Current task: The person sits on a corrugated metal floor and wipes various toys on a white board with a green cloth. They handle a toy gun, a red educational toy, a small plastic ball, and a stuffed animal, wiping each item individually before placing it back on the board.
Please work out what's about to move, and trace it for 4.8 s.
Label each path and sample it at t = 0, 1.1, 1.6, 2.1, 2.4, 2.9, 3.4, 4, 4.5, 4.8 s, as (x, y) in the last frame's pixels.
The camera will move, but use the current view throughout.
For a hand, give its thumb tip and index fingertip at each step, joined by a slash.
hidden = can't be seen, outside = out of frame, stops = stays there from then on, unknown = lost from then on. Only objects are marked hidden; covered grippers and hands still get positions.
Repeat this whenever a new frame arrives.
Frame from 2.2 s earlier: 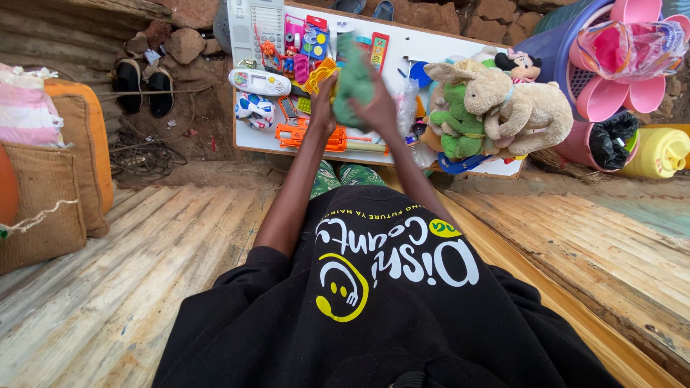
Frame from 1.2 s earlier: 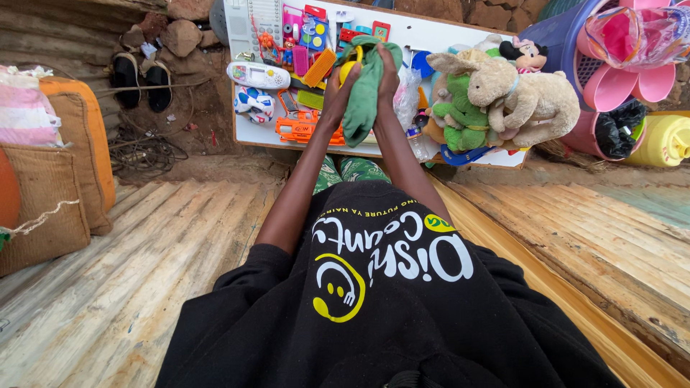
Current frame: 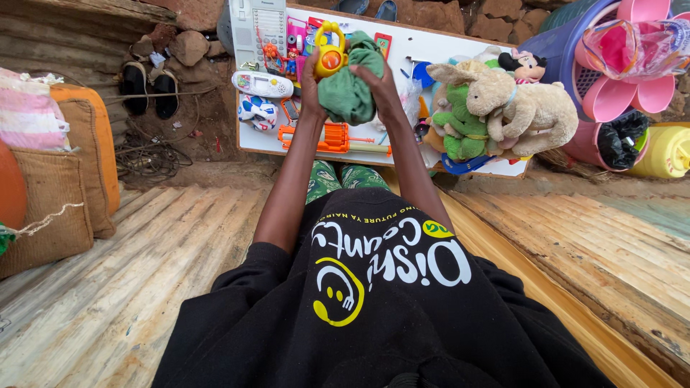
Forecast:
green cloth: (351, 86) (399, 36) (360, 21) (282, 31) (265, 29) (259, 40) (263, 43) (266, 47) (298, 48) (339, 53)
yellow rattle toy with colored balls: (331, 58) (300, 13) (335, 34) (306, 22) (359, 19) (326, 40) (318, 42) (321, 46) (314, 45) (314, 45)
left hand: (314, 52)/(335, 45) (282, 3)/outside (319, 21)/(329, 14) (270, 14)/(287, 18) (239, 9)/(253, 14) (235, 27)/(242, 27) (238, 32)/(246, 31) (242, 34)/(250, 34) (282, 33)/(284, 32) (329, 37)/(318, 24)
right hand: (355, 69)/(360, 53) (387, 46)/(414, 23) (366, 22)/(384, 13) (321, 36)/(321, 27) (362, 32)/(365, 25) (328, 46)/(330, 40) (318, 48)/(322, 46) (321, 60)/(327, 52) (348, 76)/(363, 62) (403, 71)/(433, 82)

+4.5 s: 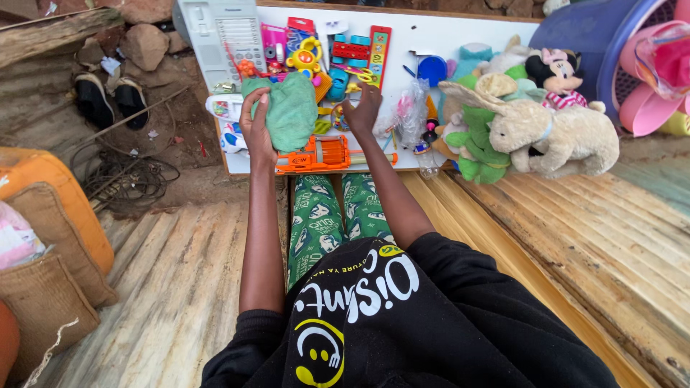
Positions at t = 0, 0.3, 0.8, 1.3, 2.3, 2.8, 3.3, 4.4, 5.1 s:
green cloth: (287, 109) (337, 105) (352, 99) (351, 98) (352, 170) (327, 176) (324, 162) (331, 184) (352, 159)
round blue toy with red ball: (432, 70) (432, 70) (424, 67) (431, 64) (340, 134) hidden hidden (317, 136) (360, 128)
left hand: (265, 96)/(267, 90) (323, 91)/(306, 70) (341, 82)/(319, 59) (339, 82)/(315, 60) (323, 138)/(331, 125) (326, 167)/(330, 131) (309, 126)/(331, 119) (304, 125)/(314, 116) (333, 98)/(332, 97)
right hand: (345, 100)/(362, 83) (409, 84)/(444, 92) (445, 36)/(442, 82) (432, 44)/(443, 59) (343, 191)/(358, 144) (322, 197)/(349, 156) (323, 179)/(350, 149) (339, 148)/(342, 133) (360, 159)/(366, 106)

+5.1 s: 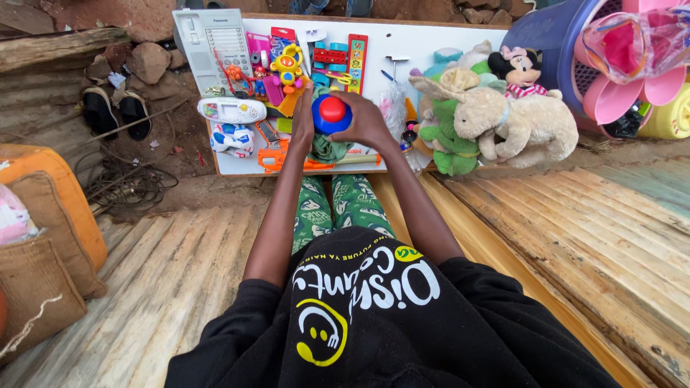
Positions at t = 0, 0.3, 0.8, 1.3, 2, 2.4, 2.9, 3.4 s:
green cloth: (329, 145) (319, 92) (288, 69) (302, 65) (317, 59) (314, 56) (304, 67) (319, 123)
round blue toy with red ball: (332, 113) (372, 52) (365, 50) (356, 52) stops
small T-shaped metal tool: (397, 60) (397, 60) (397, 60) (397, 60) (397, 60) (391, 51) (390, 17) (308, 62)
left hand: (306, 86)/(308, 89) (290, 81)/(303, 80) (265, 63)/(286, 55) (275, 57)/(297, 51) (290, 48)/(313, 44) (287, 49)/(310, 44) (285, 62)/(292, 52) (307, 76)/(315, 72)
right hand: (331, 140)/(333, 89) (356, 73)/(380, 36) (359, 63)/(374, 30) (364, 71)/(386, 42) (379, 76)/(389, 70) (386, 60)/(392, 54) (390, 27)/(388, 23) (316, 74)/(312, 70)

